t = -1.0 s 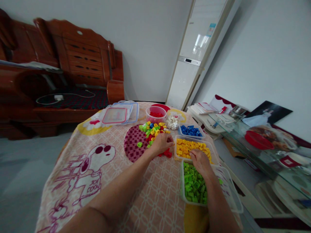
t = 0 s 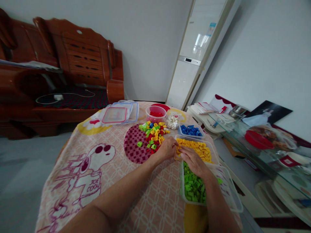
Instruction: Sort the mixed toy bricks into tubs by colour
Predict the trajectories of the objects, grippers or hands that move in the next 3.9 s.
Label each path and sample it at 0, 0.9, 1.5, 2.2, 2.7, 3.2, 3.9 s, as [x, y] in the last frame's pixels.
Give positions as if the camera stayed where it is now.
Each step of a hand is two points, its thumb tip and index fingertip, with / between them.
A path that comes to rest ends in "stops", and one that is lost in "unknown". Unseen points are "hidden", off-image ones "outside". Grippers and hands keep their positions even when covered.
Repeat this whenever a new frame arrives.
yellow toy brick: hidden hidden hidden hidden [161, 139] [164, 136] [170, 137]
left hand: [173, 146]/[178, 147] [176, 148]/[178, 149] [176, 149]/[178, 149] [173, 145]/[175, 144] [159, 142]/[161, 140] [165, 140]/[166, 140] [168, 140]/[171, 137]
right hand: [181, 154]/[177, 151] [193, 152]/[188, 151] [181, 155]/[177, 158] [193, 151]/[189, 148] [190, 152]/[187, 153] stops

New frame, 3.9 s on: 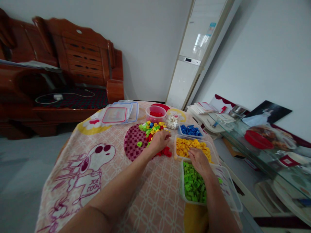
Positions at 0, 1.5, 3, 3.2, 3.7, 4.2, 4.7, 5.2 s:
yellow toy brick: [170, 137] [175, 142] hidden hidden hidden hidden hidden hidden
yellow toy brick: hidden hidden [153, 135] [158, 135] [181, 148] hidden hidden hidden
yellow toy brick: hidden hidden hidden hidden hidden hidden [153, 132] [159, 133]
left hand: [168, 139]/[171, 137] [174, 144]/[176, 143] [152, 138]/[153, 138] [158, 136]/[159, 136] [180, 151]/[182, 151] [157, 135]/[158, 133] [152, 136]/[154, 135] [159, 136]/[160, 135]

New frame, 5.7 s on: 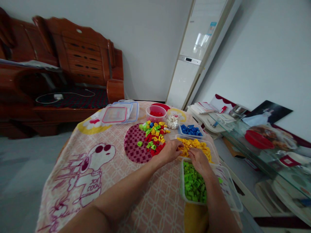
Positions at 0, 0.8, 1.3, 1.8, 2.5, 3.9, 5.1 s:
yellow toy brick: hidden hidden [154, 136] [163, 134] [164, 135] [173, 140] hidden
left hand: [179, 151]/[183, 149] [151, 137]/[151, 137] [152, 139]/[153, 138] [161, 136]/[163, 136] [163, 138]/[164, 137] [171, 141]/[173, 141] [155, 139]/[158, 138]

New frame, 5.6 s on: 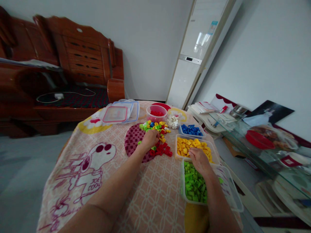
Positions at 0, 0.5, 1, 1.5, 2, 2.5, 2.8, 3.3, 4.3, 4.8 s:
yellow toy brick: [163, 139] [163, 139] [163, 139] [164, 140] [173, 139] [179, 146] hidden hidden hidden hidden
yellow toy brick: hidden hidden hidden hidden hidden [161, 136] [161, 137] [161, 138] [164, 138] [176, 143]
left hand: [155, 139]/[158, 139] [170, 141]/[173, 140] [163, 135]/[167, 134] [161, 141]/[166, 140] [170, 141]/[175, 137] [178, 148]/[181, 144] [166, 139]/[170, 138] [159, 139]/[162, 138] [162, 141]/[163, 141] [174, 144]/[176, 143]

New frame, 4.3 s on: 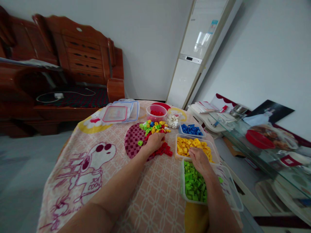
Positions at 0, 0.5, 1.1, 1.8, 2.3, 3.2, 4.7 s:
yellow toy brick: [164, 137] [176, 143] hidden hidden hidden hidden hidden
yellow toy brick: hidden hidden hidden [162, 139] [178, 144] hidden hidden
left hand: [162, 141]/[163, 141] [174, 144]/[176, 143] [166, 136]/[169, 135] [160, 142]/[161, 142] [177, 145]/[179, 145] [148, 130]/[147, 124] [151, 134]/[153, 132]

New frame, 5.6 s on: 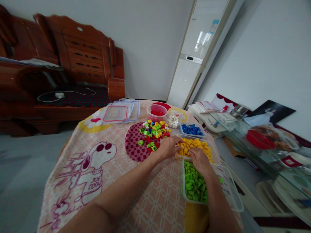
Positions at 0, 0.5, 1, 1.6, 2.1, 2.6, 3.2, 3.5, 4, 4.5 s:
yellow toy brick: hidden hidden hidden [157, 133] [181, 145] hidden hidden hidden hidden hidden
yellow toy brick: hidden hidden hidden hidden hidden hidden [160, 133] [165, 133] [181, 143] hidden
left hand: [179, 146]/[182, 143] [156, 134]/[159, 133] [155, 135]/[154, 135] [156, 134]/[156, 135] [179, 147]/[182, 146] [162, 136]/[165, 133] [159, 137]/[162, 136] [163, 137]/[166, 135] [178, 147]/[184, 141] [176, 148]/[184, 143]
right hand: [190, 151]/[188, 156] [190, 151]/[188, 156] [190, 151]/[188, 156] [190, 151]/[189, 156] [190, 152]/[189, 156] [190, 152]/[188, 156] [190, 151]/[188, 155] [190, 151]/[188, 156] [191, 151]/[187, 153] [183, 153]/[178, 154]

